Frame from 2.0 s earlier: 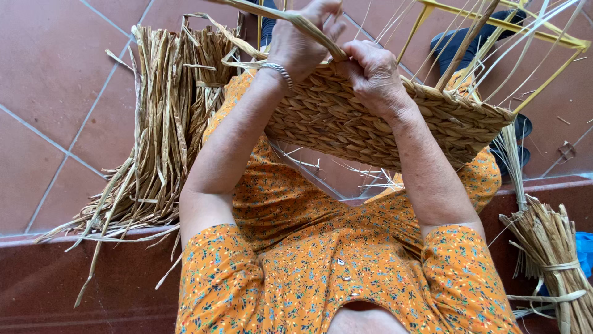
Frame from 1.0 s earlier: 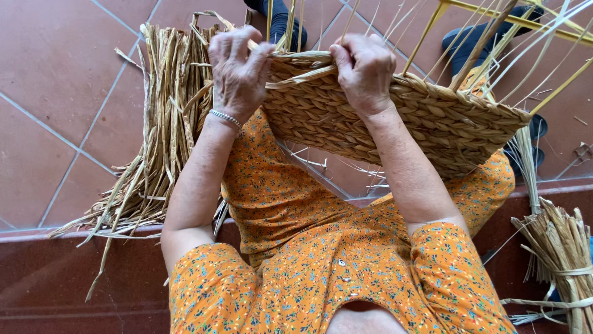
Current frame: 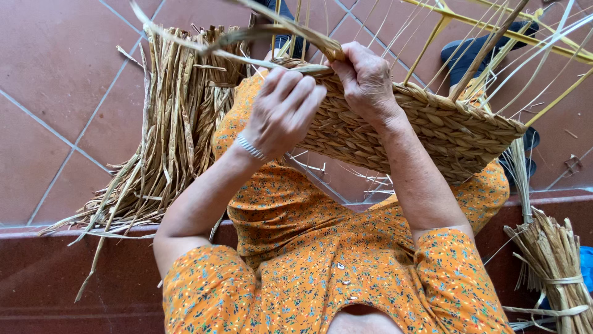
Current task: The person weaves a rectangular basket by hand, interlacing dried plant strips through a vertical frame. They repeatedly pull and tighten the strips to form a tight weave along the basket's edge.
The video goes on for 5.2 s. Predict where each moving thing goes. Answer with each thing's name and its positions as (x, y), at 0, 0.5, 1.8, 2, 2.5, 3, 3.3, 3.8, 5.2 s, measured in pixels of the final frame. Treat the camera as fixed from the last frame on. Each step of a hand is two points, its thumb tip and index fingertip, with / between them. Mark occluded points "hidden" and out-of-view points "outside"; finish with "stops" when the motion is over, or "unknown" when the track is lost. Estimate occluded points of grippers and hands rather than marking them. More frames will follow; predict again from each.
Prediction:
woven basket on yellow frame: (397, 116) (388, 114) (390, 116) (390, 115) (392, 115) (391, 116) (375, 115) (369, 116) (421, 121)
twisted tan weaving strand: (292, 30) (275, 17) (274, 57) (246, 35) (278, 7) (275, 50) (282, 75) (253, 79) (311, 115)
left hand: (316, 98)/(326, 81) (258, 12)/(275, 18) (267, 62)/(254, 58) (274, 46)/(265, 39) (275, 4)/(290, 19) (287, 38)/(269, 26) (273, 47)/(264, 50) (247, 51)/(240, 62) (304, 121)/(295, 100)
right hand: (334, 60)/(334, 58) (341, 55)/(336, 52) (320, 54)/(315, 44) (316, 55)/(315, 52) (321, 43)/(319, 42) (310, 59)/(309, 56) (423, 102)/(426, 95) (478, 126)/(504, 111) (336, 75)/(349, 56)

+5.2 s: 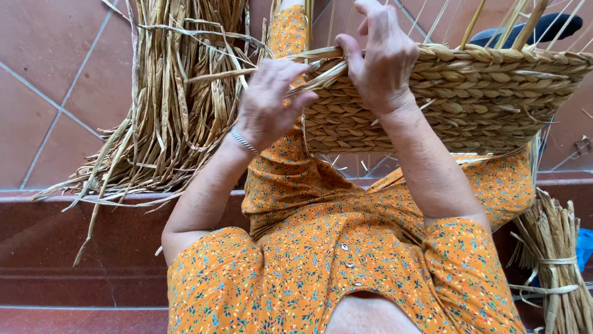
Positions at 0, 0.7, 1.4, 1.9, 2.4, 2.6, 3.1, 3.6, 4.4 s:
woven basket on yellow frame: (435, 93) (441, 95) (438, 95) (438, 94) (436, 95) (437, 94) (436, 94) (437, 92) (421, 100)
twisted tan weaving strand: (315, 82) (288, 10) (289, 26) (288, 14) (298, 66) (290, 64) (280, 64) (297, 72) (282, 65)
left hand: (307, 88)/(298, 63) (310, 80)/(320, 74) (325, 18)/(322, 13) (264, 52)/(282, 66) (294, 62)/(290, 56) (279, 54)/(272, 50) (259, 41)/(252, 43) (307, 23)/(312, 7) (198, 23)/(222, 16)
right hand: (345, 37)/(361, 14) (335, 49)/(339, 41) (338, 48)/(336, 47) (331, 44)/(331, 27) (325, 43)/(330, 47) (327, 36)/(333, 26) (313, 74)/(312, 49) (308, 41)/(313, 32) (588, 61)/(586, 60)

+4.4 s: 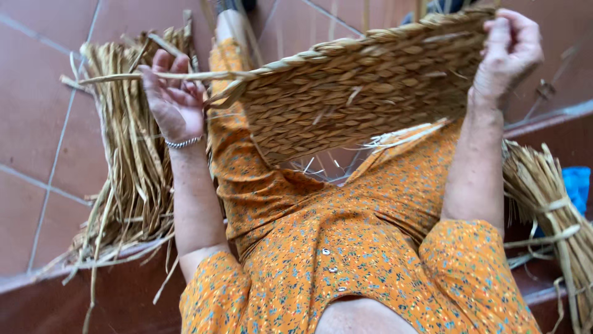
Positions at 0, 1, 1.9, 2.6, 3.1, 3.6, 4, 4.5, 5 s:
woven basket on yellow frame: (357, 88) (348, 94) (304, 60) (306, 70) (319, 75) (327, 77) (370, 83) stops
bundle of thin white splints: (489, 112) (489, 112) (489, 112) (489, 115) (476, 86) (512, 100) (553, 127) (447, 103) (542, 103)
single thin splint: hidden hidden hidden hidden hidden hidden (429, 103) (449, 94) (327, 25)
twisted tan weaving strand: (225, 93) (217, 103) (171, 77) (180, 86) (193, 96) (201, 92) (239, 101) (239, 101) hidden
left hand: (146, 78)/(166, 66) (189, 86)/(193, 87) (140, 51)/(145, 59) (151, 66)/(156, 71) (163, 75)/(170, 77) (179, 89)/(174, 90) (392, 137)/(396, 108) (425, 54)/(429, 64) outside
right hand: (502, 12)/(500, 12) (328, 63)/(327, 55) (550, 217)/(544, 211) (462, 68)/(463, 68) (451, 38)/(450, 39) (486, 41)/(488, 40) (433, 106)/(435, 102) (448, 137)/(449, 121) (516, 116)/(525, 119)

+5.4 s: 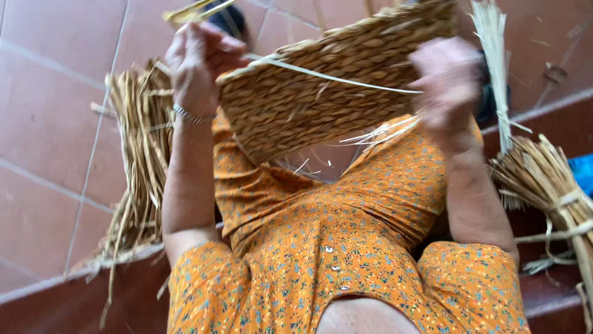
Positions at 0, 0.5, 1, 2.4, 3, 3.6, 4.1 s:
woven basket on yellow frame: (334, 79) (334, 79) (319, 77) (275, 91) (291, 89) (335, 66) (330, 69)
single thin splint: (315, 74) (261, 120) (259, 148) (263, 126) (266, 121) (284, 99) (280, 104)
twisted tan weaving strand: hidden hidden (191, 126) (155, 111) (175, 53) (214, 100) (215, 95)
left hand: (190, 25)/(212, 36) (250, 116)/(252, 104) (240, 136)/(240, 124) (255, 121)/(252, 116) (225, 86)/(223, 80) (257, 74)/(253, 71) (255, 68)/(259, 67)
right hand: (425, 78)/(427, 61) (286, 130)/(278, 127) (229, 98)/(205, 89) (182, 92)/(156, 74) outside/(181, 4) (190, 63)/(176, 59) (223, 70)/(216, 60)

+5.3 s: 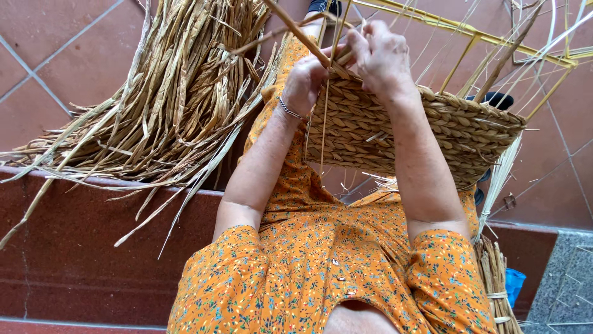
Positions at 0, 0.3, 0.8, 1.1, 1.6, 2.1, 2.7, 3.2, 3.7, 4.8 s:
single thin splint: (326, 111) (327, 112) (325, 117) (326, 117) (327, 115) (330, 121) (324, 126) (330, 120) stops
twisted tan weaving strand: (320, 20) (367, 26) (396, 55) (401, 108) (370, 129) (357, 136) (359, 112) (361, 110) (373, 131) (373, 131)
long dried plant strip: hidden hidden hidden hidden hidden hidden hidden hidden (184, 50) (424, 174)
left hand: (333, 69)/(344, 49) (333, 53)/(341, 51) (329, 62)/(326, 44) (322, 59)/(321, 49) (334, 45)/(332, 35) (339, 74)/(341, 63) (349, 52)/(352, 22) (204, 66)/(198, 56) (186, 70)/(172, 55) (285, 194)/(283, 170)
right hand: (357, 37)/(361, 38) (361, 41)/(386, 12) (374, 84)/(372, 71) (435, 123)/(428, 120) (399, 159)/(383, 153) (368, 96)/(373, 80) (378, 89)/(378, 99) (362, 124)/(364, 119) (371, 119)/(387, 103) unknown

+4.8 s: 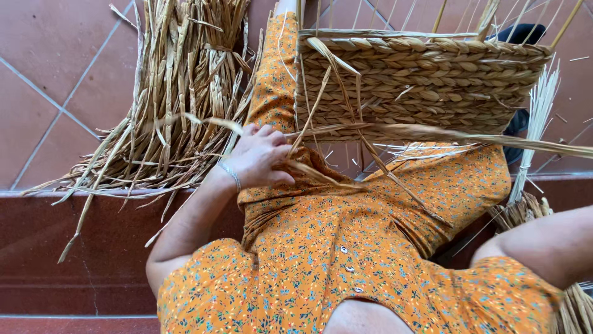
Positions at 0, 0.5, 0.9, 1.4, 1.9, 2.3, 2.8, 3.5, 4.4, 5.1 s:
twisted tan weaving strand: (350, 107) (350, 107) (350, 107) (350, 107) (350, 107) (340, 64) hidden hidden hidden hidden
long dried plant strip: (435, 135) (437, 114) (383, 90) (305, 56) (411, 77) (435, 87) (444, 74) (378, 88) (367, 53) (375, 47)
pale bent plant strip: (292, 165) (268, 119) (273, 157) stops
left hand: (291, 179)/(286, 155) (300, 159)/(303, 153) (312, 122)/(307, 118) (310, 43)/(306, 42) (316, 32)/(311, 28) (316, 24)/(319, 20) (323, 65)/(333, 36) (323, 41)/(321, 42) (333, 29)/(346, 22) (358, 63)/(344, 45)

